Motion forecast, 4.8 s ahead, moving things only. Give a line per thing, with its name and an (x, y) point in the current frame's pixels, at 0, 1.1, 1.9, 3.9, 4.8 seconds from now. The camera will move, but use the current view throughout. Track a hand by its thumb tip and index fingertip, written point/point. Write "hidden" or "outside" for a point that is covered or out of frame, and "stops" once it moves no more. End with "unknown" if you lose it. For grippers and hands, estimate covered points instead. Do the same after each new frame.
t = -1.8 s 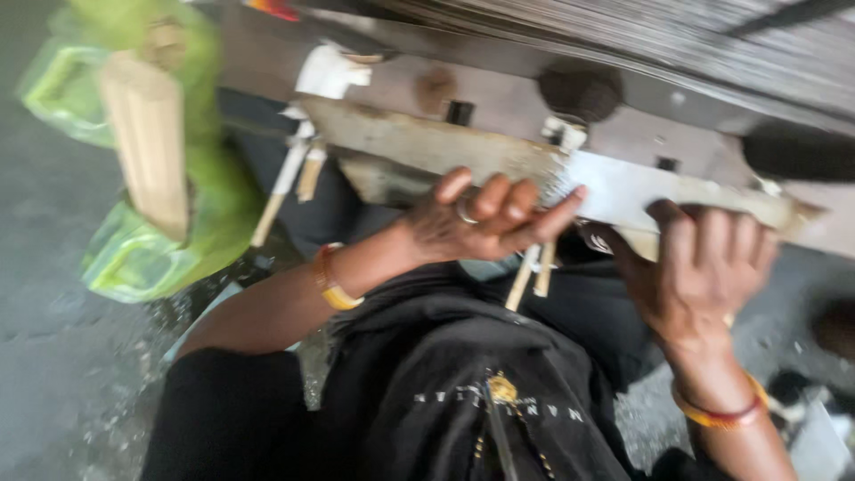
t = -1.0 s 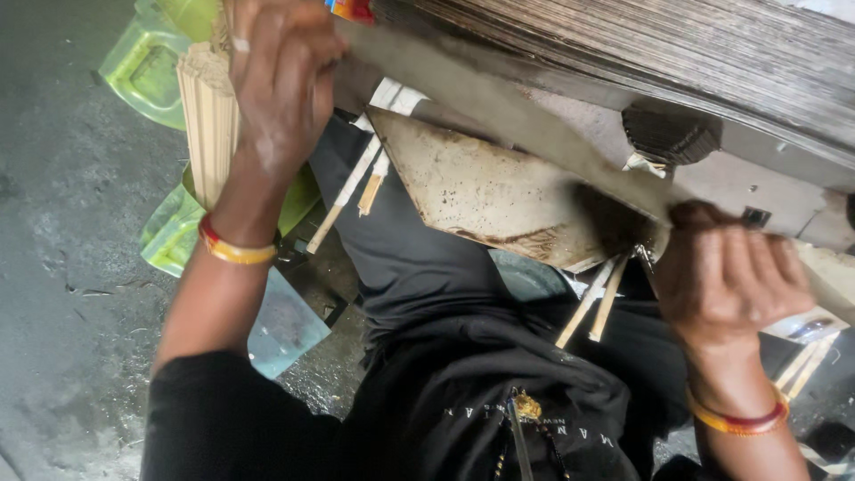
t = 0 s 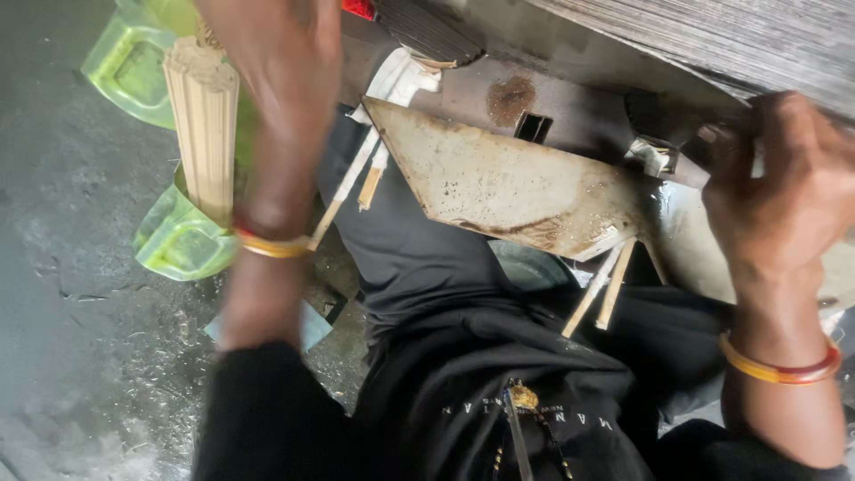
long thin grey metal strip with pointed ends: (655, 73) (640, 71) (624, 66) (650, 102) (740, 125)
left hand: outside (385, 14)/outside (387, 5)/(351, 3) outside (710, 68)/(724, 65)
right hand: (752, 146)/(753, 147) (746, 168)/(760, 156) (721, 142)/(735, 142) unknown

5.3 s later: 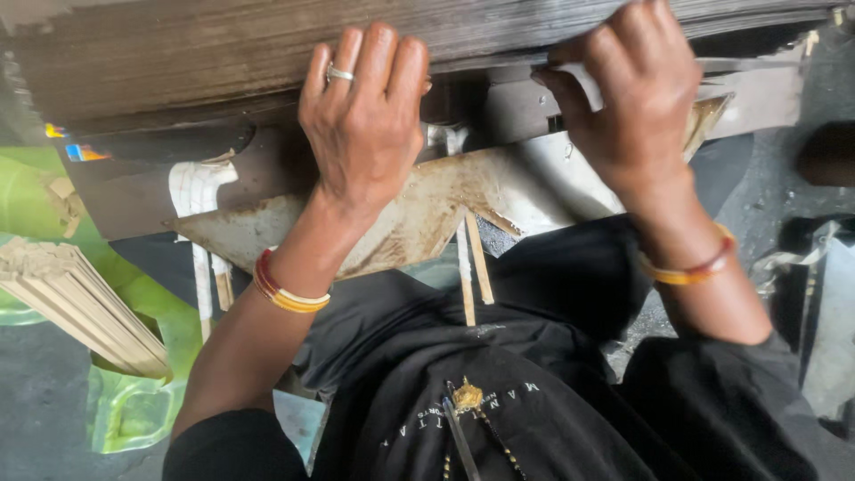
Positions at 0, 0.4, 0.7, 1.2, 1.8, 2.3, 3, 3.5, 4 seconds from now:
dark-handled knife-like tool: hidden hidden hidden (623, 74) (582, 108) hidden hidden outside outside
left hand: (406, 65)/(403, 68) (416, 79)/(408, 28) (414, 54)/(399, 42) (377, 48)/(395, 54) (402, 53)/(387, 86) (426, 73)/(394, 61) (276, 127)/(276, 9) (318, 149)/(337, 59) (321, 125)/(340, 58)
right hand: (572, 68)/(597, 71) (620, 4)/(622, 25) (691, 22)/(683, 45) (636, 127)/(637, 115) (590, 172)/(580, 171) (770, 154)/(773, 124) (617, 77)/outside (629, 100)/(663, 30) (625, 83)/outside

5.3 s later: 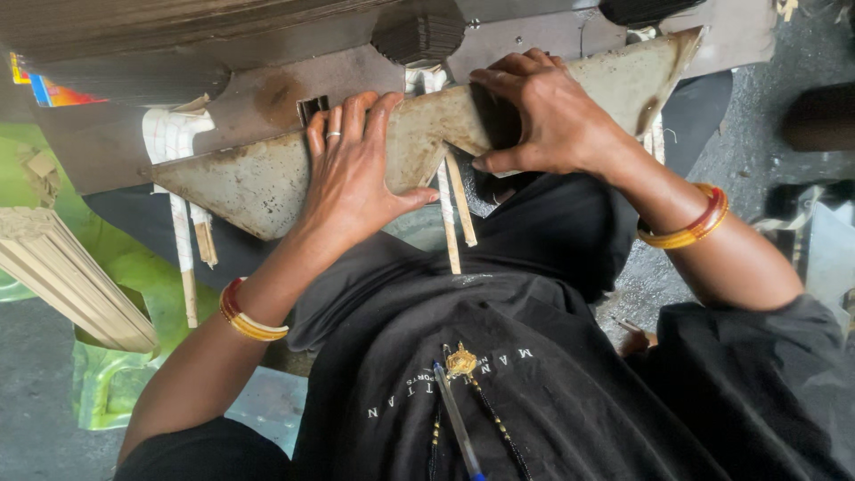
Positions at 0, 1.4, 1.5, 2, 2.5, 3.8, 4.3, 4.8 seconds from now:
long thin grey metal strip with pointed ends: (438, 118) (467, 118) (492, 69) (446, 107) (437, 116) (450, 115) (433, 123) (394, 56)
left hand: (431, 198)/(391, 93) (378, 126)/(345, 118) (377, 140)/(344, 122) (412, 154)/(405, 80) (438, 175)/(404, 86) (408, 184)/(393, 137) (324, 180)/(295, 174) (217, 198)/(179, 201)

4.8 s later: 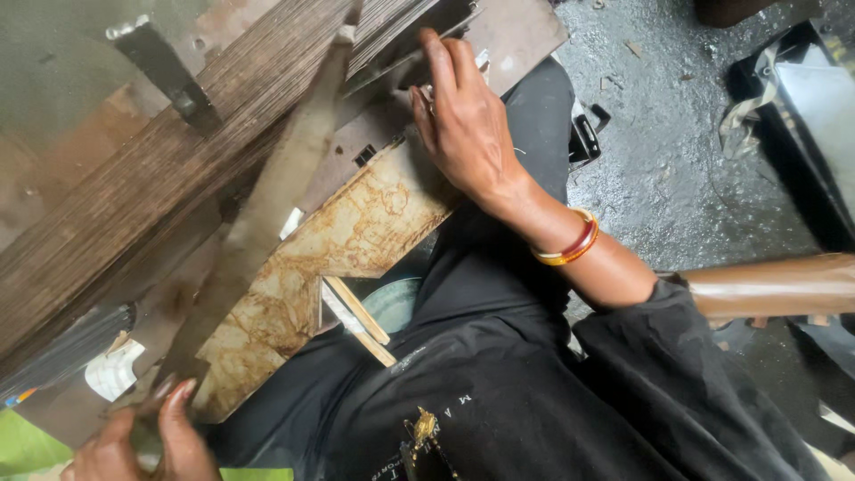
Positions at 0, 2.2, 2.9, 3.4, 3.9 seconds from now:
long thin grey metal strip with pointed ends: (274, 200) (267, 156) (266, 165) (270, 167) (278, 172)
left hand: (180, 401)/(147, 423) (264, 190)/(234, 190) (269, 177)/(254, 179) (258, 219)/(225, 215) (278, 206)/(245, 198)

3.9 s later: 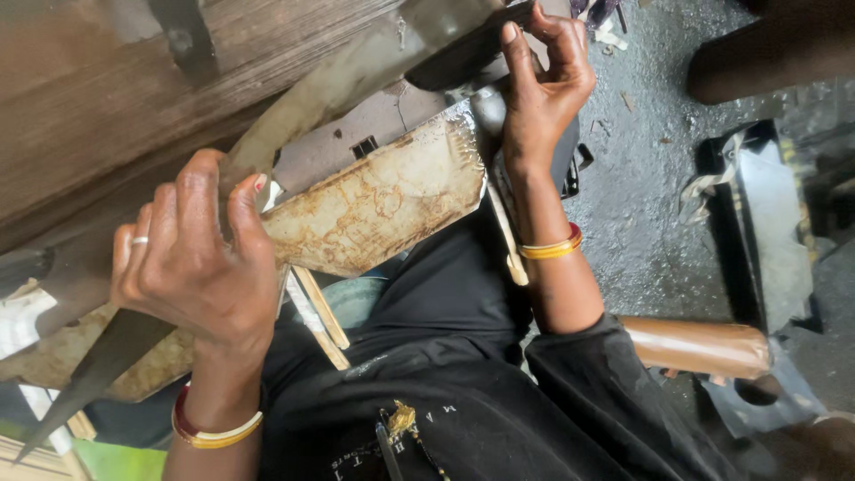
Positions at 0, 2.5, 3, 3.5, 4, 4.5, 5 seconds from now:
long thin grey metal strip with pointed ends: (261, 147) (165, 157) (219, 138) (195, 138) (217, 141) (199, 137) hidden
left hand: (253, 186)/(217, 170) (124, 169)/(92, 177) (131, 162)/(115, 174) outside (6, 285)/outside (21, 282)/outside (300, 299)/(215, 222)

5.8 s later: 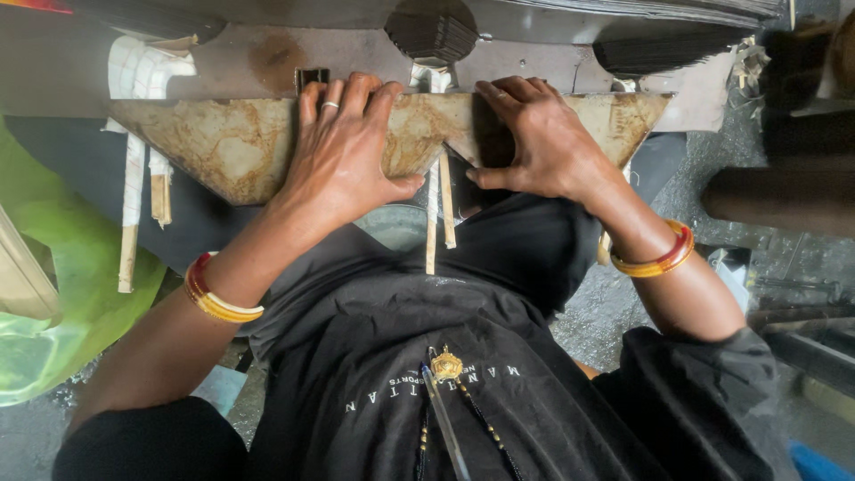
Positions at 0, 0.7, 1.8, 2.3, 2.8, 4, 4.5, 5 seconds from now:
rust-stained metal strip with pointed ends: (438, 120) (453, 131) (306, 24) (397, 1) (385, 5) outside outside outside
left hand: (415, 183)/(393, 83) (438, 172)/(411, 93) outside unknown
right hand: (482, 181)/(489, 79) (485, 184)/(518, 86) (503, 84)/(513, 104) (506, 50)/(513, 43) (508, 77)/(514, 65) (468, 75)/(482, 60) (463, 51)/(489, 51) (501, 37)/(523, 10)

